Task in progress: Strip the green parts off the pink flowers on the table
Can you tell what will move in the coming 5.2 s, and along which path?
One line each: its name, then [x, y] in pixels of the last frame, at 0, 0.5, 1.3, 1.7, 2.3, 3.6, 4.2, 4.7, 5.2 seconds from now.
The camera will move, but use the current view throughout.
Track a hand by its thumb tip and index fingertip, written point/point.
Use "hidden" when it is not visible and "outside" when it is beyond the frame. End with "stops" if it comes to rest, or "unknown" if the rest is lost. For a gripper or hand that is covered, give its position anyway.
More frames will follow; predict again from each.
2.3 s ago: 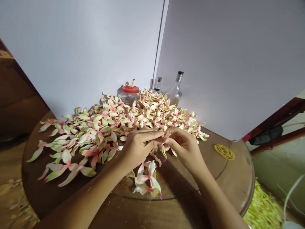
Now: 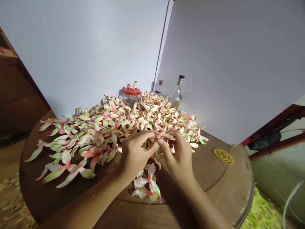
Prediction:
stack of pink and green flowers: [159, 136] [157, 136] [161, 134] [158, 135] [157, 134] [149, 128] [145, 123] [145, 123] [144, 120]
pink three-petal flower: hidden hidden hidden hidden hidden [167, 136] [179, 133] [155, 146] [144, 154]
left hand: [155, 138]/[159, 136] [151, 132]/[149, 137] [158, 137]/[159, 135] [153, 136]/[158, 136] [154, 136]/[159, 134] [151, 128]/[150, 139] [144, 121]/[144, 128] [144, 121]/[143, 130] [143, 119]/[143, 127]
right hand: [159, 141]/[163, 138] [161, 142]/[159, 140] [166, 139]/[167, 140] [162, 142]/[158, 138] [159, 140]/[157, 137] [171, 140]/[168, 141] [180, 134]/[176, 133] [157, 144]/[152, 150] [145, 160]/[137, 154]

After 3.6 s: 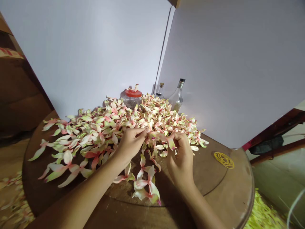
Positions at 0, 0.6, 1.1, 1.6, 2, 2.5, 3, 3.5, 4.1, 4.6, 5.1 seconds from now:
stack of pink and green flowers: [150, 130] [146, 125] [146, 125] [144, 122] [145, 122] [149, 126] [161, 144] [161, 144] [156, 140] stops
pink three-petal flower: [167, 138] [179, 135] [155, 148] [143, 155] [141, 165] [141, 173] stops
left hand: [152, 130]/[150, 140] [144, 123]/[145, 129] [145, 123]/[143, 132] [143, 121]/[143, 129] [143, 121]/[143, 128] [148, 125]/[147, 131] [160, 143]/[163, 144] [160, 143]/[162, 149] [156, 136]/[152, 145] [156, 136]/[155, 142] [156, 136]/[146, 149]
right hand: [171, 142]/[168, 143] [179, 136]/[176, 135] [157, 146]/[152, 151] [145, 161]/[137, 155] [145, 156]/[144, 156] [156, 160]/[154, 149] [161, 144]/[165, 145] [162, 143]/[163, 144] [157, 149]/[159, 150] [158, 146]/[155, 149] [160, 146]/[161, 153]

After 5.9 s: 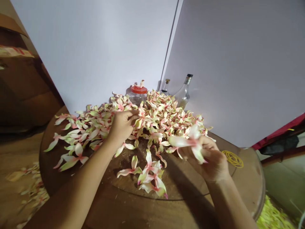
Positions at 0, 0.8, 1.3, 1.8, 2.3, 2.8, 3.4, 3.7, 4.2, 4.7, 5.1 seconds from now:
stack of pink and green flowers: [142, 118] [171, 140] [165, 139] [166, 139] [166, 139] [166, 140] [166, 140] [165, 140] [163, 140] [165, 139] [156, 132]
pink three-petal flower: [192, 142] [154, 171] stops
left hand: [140, 118]/[140, 124] [169, 140]/[173, 141] [166, 134]/[161, 143] [165, 135]/[169, 136] [166, 135]/[171, 135] [166, 134]/[171, 134] [165, 135]/[170, 134] [164, 133]/[169, 134] [161, 134]/[167, 136] [167, 138]/[162, 146] [151, 127]/[158, 126]
right hand: [198, 151]/[198, 156] [170, 141]/[173, 143] [166, 148]/[168, 155] [168, 150]/[165, 152] [166, 150]/[166, 154] [166, 149]/[165, 153] [167, 150]/[165, 154] [165, 147]/[165, 150] [167, 149]/[168, 157] [168, 151]/[171, 159] [172, 163]/[178, 170]

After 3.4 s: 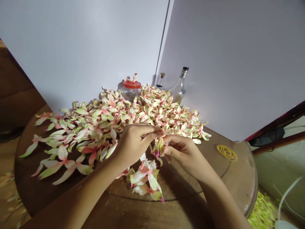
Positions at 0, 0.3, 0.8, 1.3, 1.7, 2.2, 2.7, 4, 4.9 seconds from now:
stack of pink and green flowers: [160, 139] [159, 138] [158, 138] [159, 137] [149, 130] [134, 112] [154, 125] [149, 129] [139, 115]
pink three-petal flower: hidden hidden hidden hidden [163, 147] [169, 186] [152, 204] stops
pink three-petal flower: hidden hidden hidden hidden hidden hidden hidden [160, 141] [156, 178]
left hand: [159, 132]/[165, 132] [158, 131]/[163, 132] [155, 132]/[161, 133] [162, 136]/[156, 145] [144, 125]/[152, 123] [134, 110]/[131, 118] [152, 124]/[153, 124] [151, 125]/[153, 123] [136, 114]/[134, 119]
right hand: [161, 149]/[160, 154] [159, 146]/[159, 149] [162, 148]/[163, 156] [163, 150]/[166, 159] [167, 164]/[174, 171] [179, 194]/[176, 196] [166, 144]/[170, 152] [166, 155]/[173, 164] [170, 193]/[177, 191]

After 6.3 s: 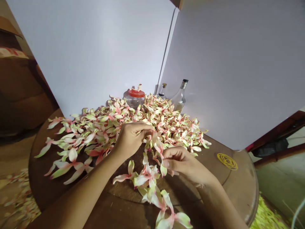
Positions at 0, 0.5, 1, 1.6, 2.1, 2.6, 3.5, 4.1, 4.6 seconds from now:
stack of pink and green flowers: [152, 137] [142, 125] [144, 122] [134, 175] hidden hidden hidden outside [114, 190]
pink three-petal flower: [161, 156] [191, 183] [173, 168] [163, 200] outside hidden outside outside hidden
left hand: [150, 130]/[156, 133] [141, 122]/[144, 122] [146, 122]/[137, 129] [130, 181]/[127, 178] unknown
right hand: [162, 164]/[167, 171] [195, 201]/[191, 191] [176, 182]/[176, 179] [164, 216]/[162, 216] unknown

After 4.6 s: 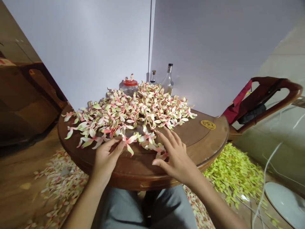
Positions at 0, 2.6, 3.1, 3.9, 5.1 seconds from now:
pink and green flower: hidden [150, 136] [146, 135] [151, 122] [151, 122]
left hand: [125, 142]/[125, 140] [130, 153]/[131, 147] [129, 143]/[133, 139] [149, 105]/[151, 106] [135, 103]/[132, 93]
right hand: [152, 161]/[157, 132] [174, 163]/[172, 167] [149, 139]/[151, 143] [152, 109]/[149, 108] [154, 96]/[153, 95]

